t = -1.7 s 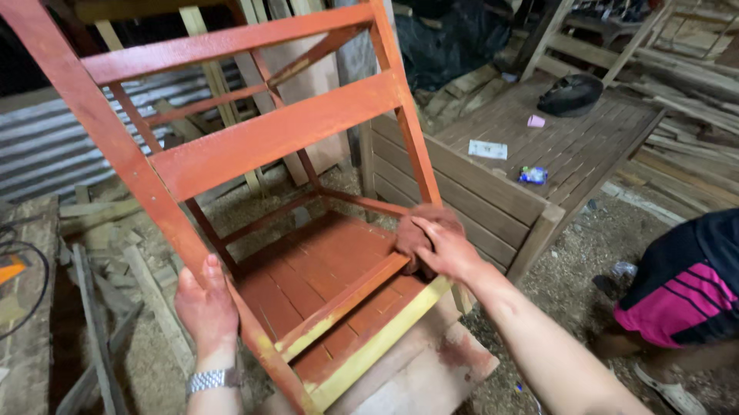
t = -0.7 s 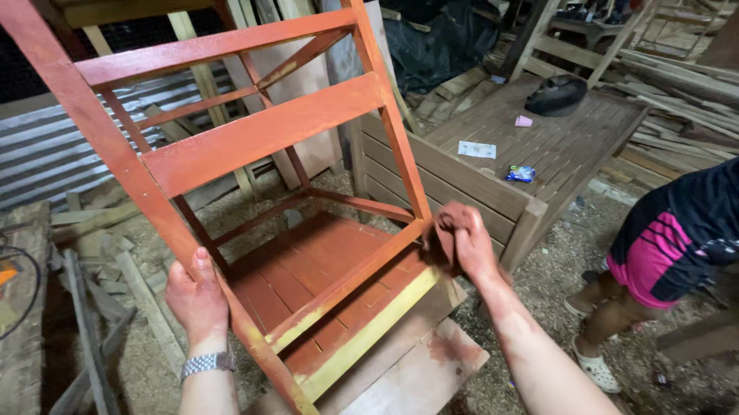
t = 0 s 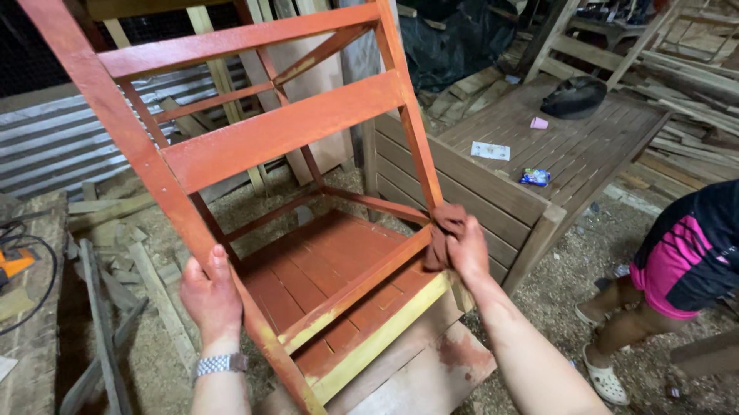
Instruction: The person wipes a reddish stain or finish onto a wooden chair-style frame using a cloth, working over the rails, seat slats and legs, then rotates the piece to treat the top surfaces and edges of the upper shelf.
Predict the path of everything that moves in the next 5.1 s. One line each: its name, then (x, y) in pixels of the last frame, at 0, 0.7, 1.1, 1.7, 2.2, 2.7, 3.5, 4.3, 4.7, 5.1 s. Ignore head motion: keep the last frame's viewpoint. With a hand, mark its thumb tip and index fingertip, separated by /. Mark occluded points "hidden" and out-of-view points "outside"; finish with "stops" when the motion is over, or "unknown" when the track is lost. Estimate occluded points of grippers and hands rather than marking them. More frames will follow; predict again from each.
reddish wooden shelf frame: (298, 190) (284, 182) (301, 189) (300, 183) (301, 182) (312, 184) stops
red-brown stained cloth: (445, 233) (422, 186) (434, 226) (380, 290) (379, 283) (370, 296) (324, 324) (308, 333) (379, 282) (313, 347)
left hand: (219, 246)/(219, 263) (203, 236)/(208, 255) (219, 246)/(224, 260) (213, 238)/(217, 255) (211, 234)/(216, 249) (230, 228)/(230, 244) (244, 226)/(240, 242) (247, 218)/(244, 238) (257, 214)/(250, 232) (258, 217)/(254, 232)
right hand: (453, 239)/(463, 220) (424, 202)/(438, 173) (425, 234)/(438, 227) (399, 273)/(381, 263) (366, 271)/(369, 255) (349, 287)/(338, 304) (310, 336)/(312, 313) (325, 344)/(320, 311) (382, 285)/(382, 263) (327, 348)/(316, 320)

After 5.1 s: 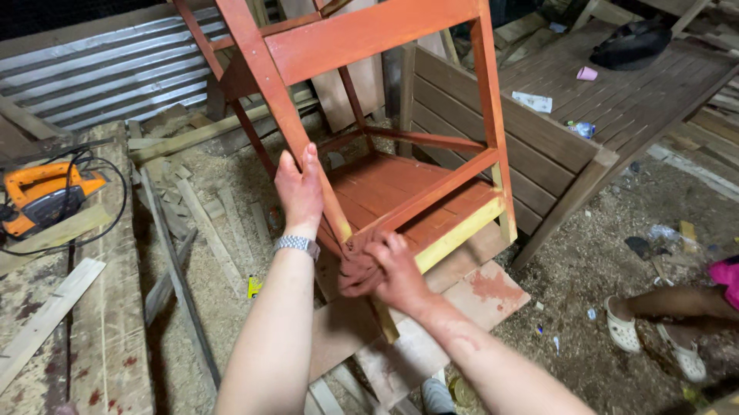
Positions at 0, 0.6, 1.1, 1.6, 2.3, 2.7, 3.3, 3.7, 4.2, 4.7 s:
reddish wooden shelf frame: (367, 121) (377, 129) (378, 110) (376, 105) (388, 117) (384, 115) (385, 121) (387, 132) (380, 128) (377, 121)
red-brown stained cloth: (360, 270) (364, 267) (348, 265) (346, 258) (309, 132) (338, 209) (370, 268) (394, 322) (366, 246) (365, 255)
left hand: (313, 146)/(307, 162) (336, 152)/(323, 159) (308, 139)/(319, 148) (311, 136)/(320, 136) (324, 154)/(331, 146) (323, 154)/(335, 152) (325, 165)/(343, 164) (323, 183)/(345, 181) (306, 170)/(330, 165) (299, 163)/(322, 159)
right hand: (372, 272)/(364, 245) (365, 285)/(348, 264) (366, 268)/(347, 235) (359, 255)/(352, 225) (330, 140)/(317, 99) (359, 207)/(345, 172) (379, 276)/(366, 249) (408, 331)/(393, 304) (377, 266)/(374, 218) (369, 252)/(363, 220)

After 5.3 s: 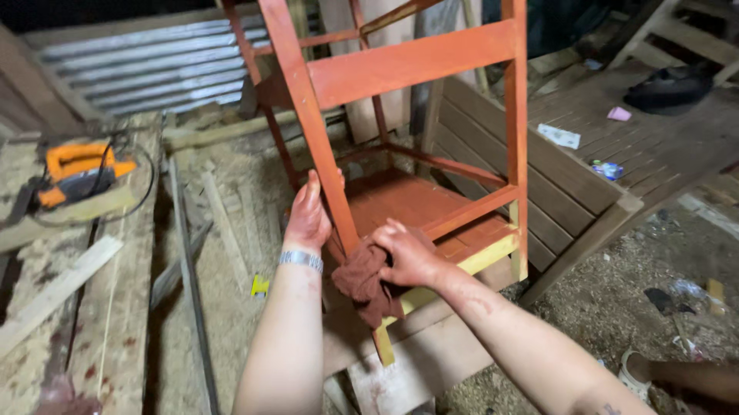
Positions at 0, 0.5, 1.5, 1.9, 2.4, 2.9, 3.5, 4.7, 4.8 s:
reddish wooden shelf frame: (395, 141) (387, 135) (391, 134) (389, 135) (392, 136) (389, 136) (375, 131) (359, 125) (360, 126)
red-brown stained cloth: (367, 280) (356, 281) (409, 251) (404, 237) (375, 250) (388, 270) (363, 260) (453, 215) (461, 211)
left hand: (308, 173)/(333, 172) (292, 169)/(320, 170) (322, 218)/(319, 214) (322, 219)/(321, 215) (324, 218)/(324, 215) (322, 216)/(321, 212) (307, 209)/(305, 206) (289, 211)/(291, 210) (288, 212)/(291, 212)
right hand: (383, 273)/(368, 244) (371, 275)/(353, 242) (449, 229)/(433, 197) (398, 242)/(395, 230) (383, 276)/(356, 257) (399, 284)/(376, 271) (379, 260)/(359, 238) (482, 196)/(491, 169) (492, 203)/(500, 175)

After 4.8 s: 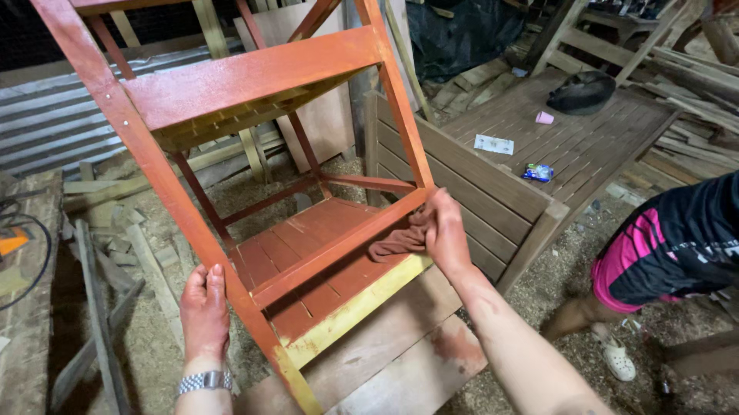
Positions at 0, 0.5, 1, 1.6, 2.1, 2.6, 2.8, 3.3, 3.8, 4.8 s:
reddish wooden shelf frame: (289, 164) (293, 166) (294, 163) (296, 161) (297, 162) (301, 162) (298, 166) (299, 162) (301, 165) (304, 170)
red-brown stained cloth: (406, 235) (414, 247) (415, 248) (431, 238) (420, 245) (420, 246) (423, 255) (425, 249) (431, 253) (439, 288)
right hand: (435, 223)/(439, 195) (445, 247)/(434, 218) (427, 229)/(424, 232) (440, 230)/(445, 214) (436, 239)/(430, 217) (428, 229)/(424, 217) (435, 244)/(430, 224) (438, 238)/(433, 214) (449, 240)/(439, 211) (447, 273)/(449, 255)

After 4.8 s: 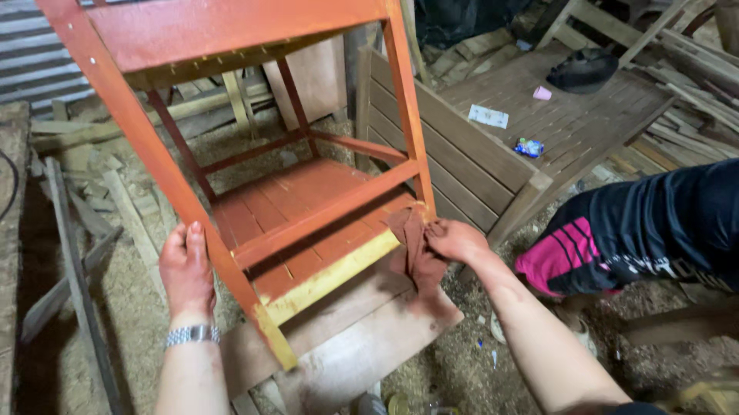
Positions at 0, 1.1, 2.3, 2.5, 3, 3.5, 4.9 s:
red-brown stained cloth: (418, 251) (402, 257) (415, 243) (418, 251) (457, 232) (398, 203) (324, 263)
left hand: (195, 226)/(201, 222) (183, 215)/(193, 217) (194, 210)/(205, 216) (200, 211)/(207, 214) (199, 201)/(210, 205) (196, 201)/(208, 204) (214, 205)/(218, 206)
right hand: (427, 238)/(431, 221) (424, 212)/(428, 213) (410, 219)/(411, 213) (418, 224)/(420, 215) (461, 193)/(453, 183) (391, 206)/(420, 198) (321, 282)/(332, 262)

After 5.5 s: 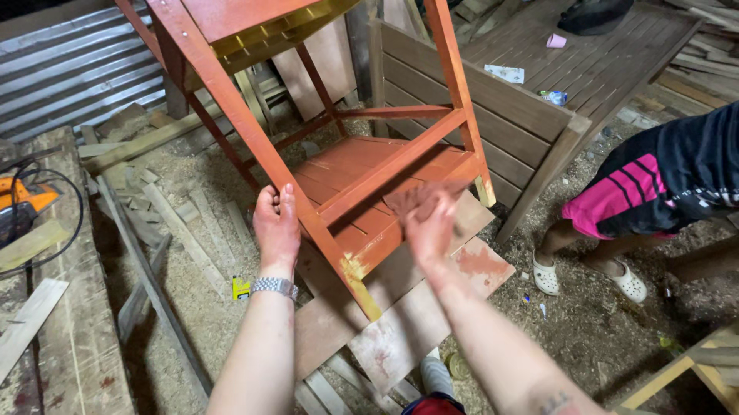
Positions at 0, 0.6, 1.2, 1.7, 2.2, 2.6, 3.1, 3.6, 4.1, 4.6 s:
reddish wooden shelf frame: (329, 98) (336, 96) (344, 101) (342, 97) (338, 98) (335, 97) (333, 97) (332, 97) (338, 105) (334, 104)
red-brown stained cloth: (416, 202) (413, 203) (411, 219) (393, 224) (378, 237) (403, 227) (412, 203) (374, 275) (372, 257) (373, 272)
left hand: (289, 186)/(290, 192) (298, 184)/(294, 187) (308, 186)/(303, 192) (305, 174)/(297, 177) (306, 169)/(297, 174) (303, 174)/(295, 176) (299, 167)/(292, 173) (293, 158)/(292, 164) (305, 164)/(300, 172) (298, 160)/(295, 167)
right hand: (412, 212)/(431, 196) (407, 205)/(427, 194) (404, 224)/(425, 209) (394, 231)/(413, 215) (386, 243)/(400, 225) (391, 239)/(410, 220) (411, 216)/(435, 191) (386, 281)/(387, 252) (367, 295)/(358, 267) (368, 304)/(363, 268)

